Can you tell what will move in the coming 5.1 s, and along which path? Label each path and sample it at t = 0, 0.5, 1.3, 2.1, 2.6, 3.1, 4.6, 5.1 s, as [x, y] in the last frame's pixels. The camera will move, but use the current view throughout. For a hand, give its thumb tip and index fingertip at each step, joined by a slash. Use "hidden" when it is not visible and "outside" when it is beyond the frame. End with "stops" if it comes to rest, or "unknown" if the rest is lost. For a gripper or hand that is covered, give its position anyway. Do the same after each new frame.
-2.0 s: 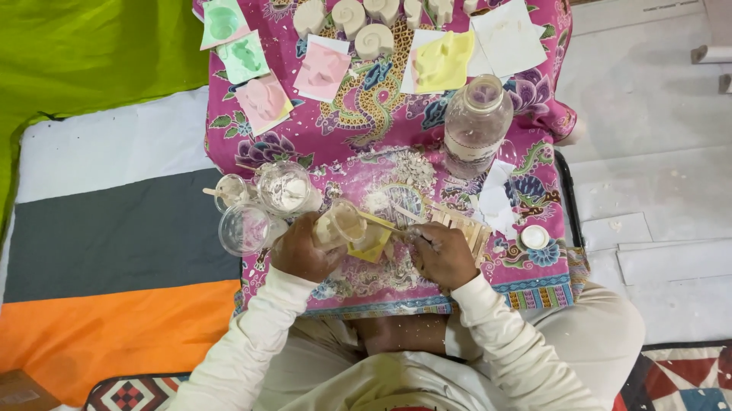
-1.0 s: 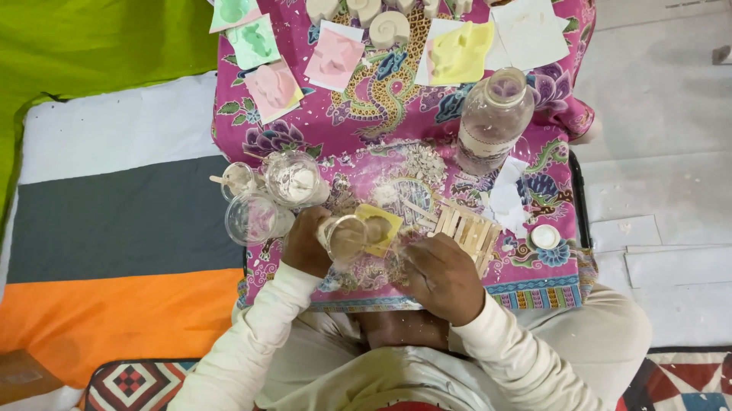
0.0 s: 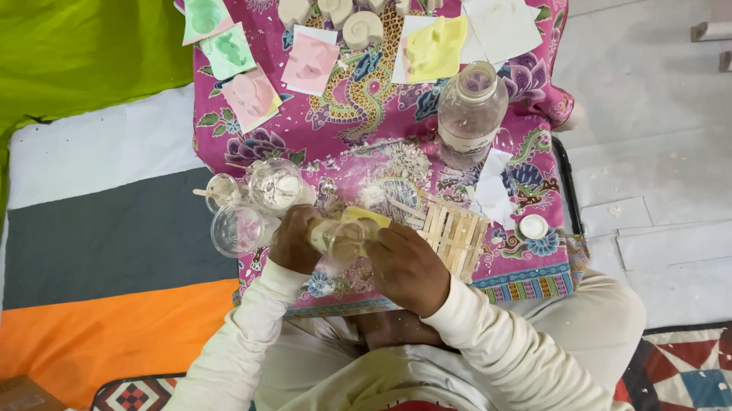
thin stirring stick: hidden hidden hidden hidden hidden [385, 262] [394, 249] hidden
left hand: [332, 216]/[319, 216] [335, 216]/[316, 217] [335, 227]/[319, 212] [333, 234]/[323, 214] [331, 216]/[329, 215] stops
right hand: [372, 246]/[365, 248] [373, 247]/[357, 248] [362, 243]/[358, 242] [352, 253]/[354, 251] [377, 232]/[367, 233] [375, 255]/[371, 264] [402, 251]/[395, 249] [394, 222]/[386, 221]

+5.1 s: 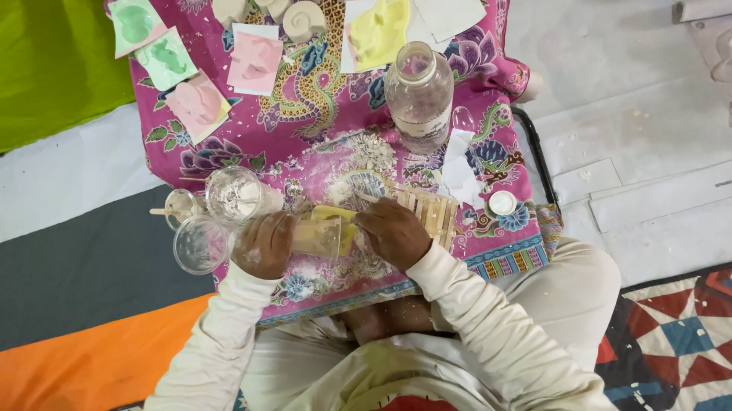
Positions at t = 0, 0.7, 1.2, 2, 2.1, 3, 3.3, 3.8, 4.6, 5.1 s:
thin stirring stick: hidden hidden [353, 254] [352, 247] [349, 254] hidden hidden [361, 226] [368, 217] [373, 231]
left hand: [294, 217]/[292, 213] [290, 219]/[285, 220] [282, 222]/[279, 224] [281, 223]/[276, 224] [279, 222]/[278, 224] [290, 224]/[287, 226] [283, 223]/[283, 227] [279, 222]/[280, 223] [275, 232]/[282, 227] [278, 229]/[281, 226]
right hand: [362, 218]/[354, 218] [352, 255]/[344, 255] [373, 258]/[363, 258] [377, 254]/[370, 252] [362, 257]/[354, 255] [361, 217]/[352, 218] [370, 217]/[361, 216] [382, 225]/[375, 217] [395, 215]/[386, 213] [389, 228]/[381, 227]

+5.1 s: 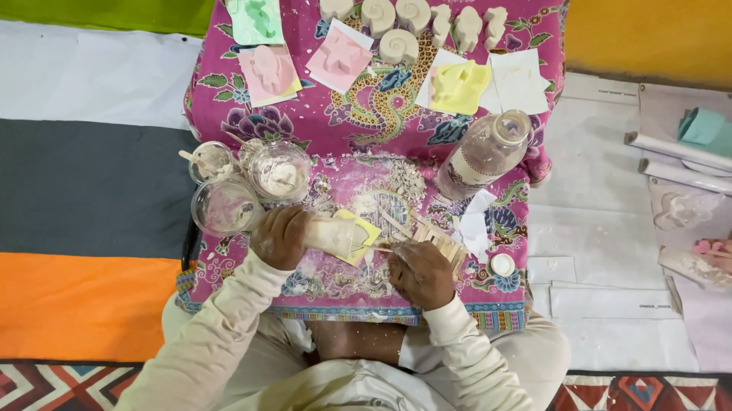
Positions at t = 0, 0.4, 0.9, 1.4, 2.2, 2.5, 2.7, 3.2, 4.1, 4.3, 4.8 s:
clear plastic cup of plaster mix: [329, 235] [323, 236] [321, 229] [320, 234] [312, 240] [326, 226] [374, 201] [352, 175] [271, 227] [274, 228] [279, 228]
thin stirring stick: [385, 249] [386, 244] [385, 243] [367, 256] [375, 252] [375, 259] [385, 271] [373, 258] [367, 251] [367, 250] [388, 266]
left hand: [308, 215]/[310, 213] [306, 219]/[304, 214] [309, 219]/[301, 214] [328, 249]/[305, 232] [319, 262]/[305, 248] [340, 247]/[330, 220] [382, 223]/[360, 198] [374, 196]/[360, 147] [301, 237]/[267, 226] [302, 240]/[268, 233] [313, 269]/[309, 263]
right hand: [401, 252]/[394, 248] [412, 252]/[408, 249] [403, 243]/[400, 241] [384, 270]/[381, 269] [391, 274]/[392, 266] [394, 281]/[395, 272] [392, 284]/[391, 275] [396, 281]/[397, 275] [395, 279]/[396, 271] [396, 279]/[396, 269] [390, 270]/[394, 260]

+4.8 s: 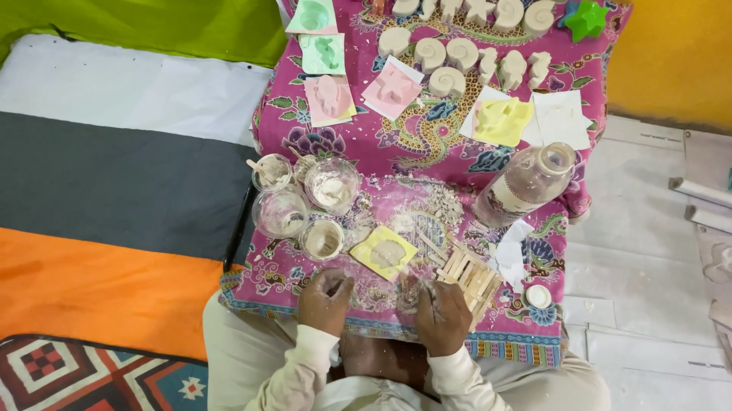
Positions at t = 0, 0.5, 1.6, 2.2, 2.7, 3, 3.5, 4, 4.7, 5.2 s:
left hand: [349, 283]/[345, 277] [353, 287]/[348, 279] [369, 262]/[376, 270] [368, 263]/[374, 270] [370, 265]/[373, 270] [369, 264]/[372, 270] [370, 261]/[372, 266] [366, 259]/[372, 257] [370, 266]/[364, 260] [369, 263]/[361, 259]
right hand: [425, 290]/[429, 280] [374, 232]/[355, 218] [426, 252]/[424, 255] [425, 256]/[421, 256] [427, 255]/[422, 255] [426, 257]/[421, 255] [428, 252]/[425, 260] [415, 251]/[411, 249] stops

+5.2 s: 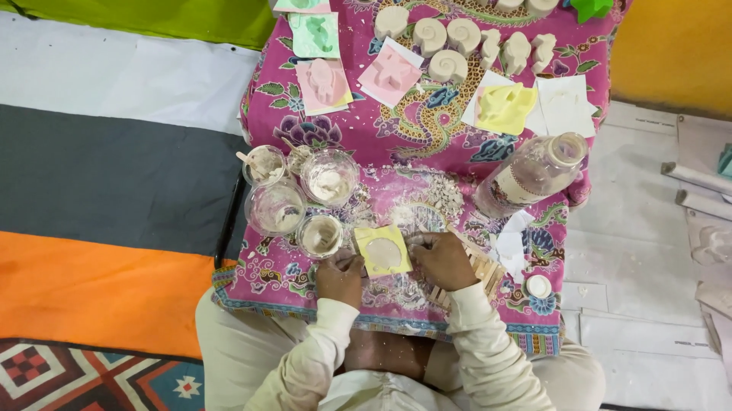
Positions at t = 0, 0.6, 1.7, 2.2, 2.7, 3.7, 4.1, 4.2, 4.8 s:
thin stirring stick: hidden hidden [488, 238] [376, 230] [355, 211] [408, 277] [407, 270] [414, 275] [424, 277]
left hand: [364, 260]/[355, 256] [371, 268]/[362, 262] [367, 270]/[358, 272] [351, 265]/[316, 272] [351, 254]/[305, 244] [325, 268]/[315, 269] stops
right hand: [416, 250]/[408, 247] [415, 240]/[408, 233] [484, 243]/[485, 243] [377, 237]/[380, 235] [382, 212]/[376, 211] [419, 292]/[420, 283] [415, 284]/[417, 274] [418, 283]/[421, 272] [428, 286]/[433, 279]

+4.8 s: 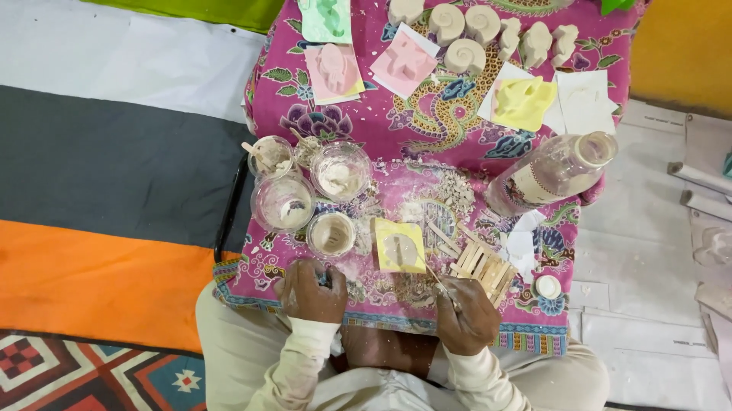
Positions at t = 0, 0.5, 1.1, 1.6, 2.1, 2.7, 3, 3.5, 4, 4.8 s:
thin stirring stick: [436, 280] [358, 241] hidden hidden hidden hidden hidden hidden hidden hidden
left hand: [330, 271]/[321, 272] [339, 280]/[332, 283] [374, 261]/[375, 273] [374, 260]/[376, 267] [357, 272]/[355, 281] [372, 268]/[369, 277] [383, 264]/[381, 278] [372, 271]/[372, 283] [380, 252]/[378, 261] [377, 248]/[379, 258]
right hand: [439, 289]/[445, 283] [377, 255]/[376, 244] [432, 250]/[430, 250] [430, 248]/[428, 245] [430, 248]/[428, 246] [437, 265]/[436, 260] [439, 276]/[436, 263] [448, 266]/[442, 261] stops

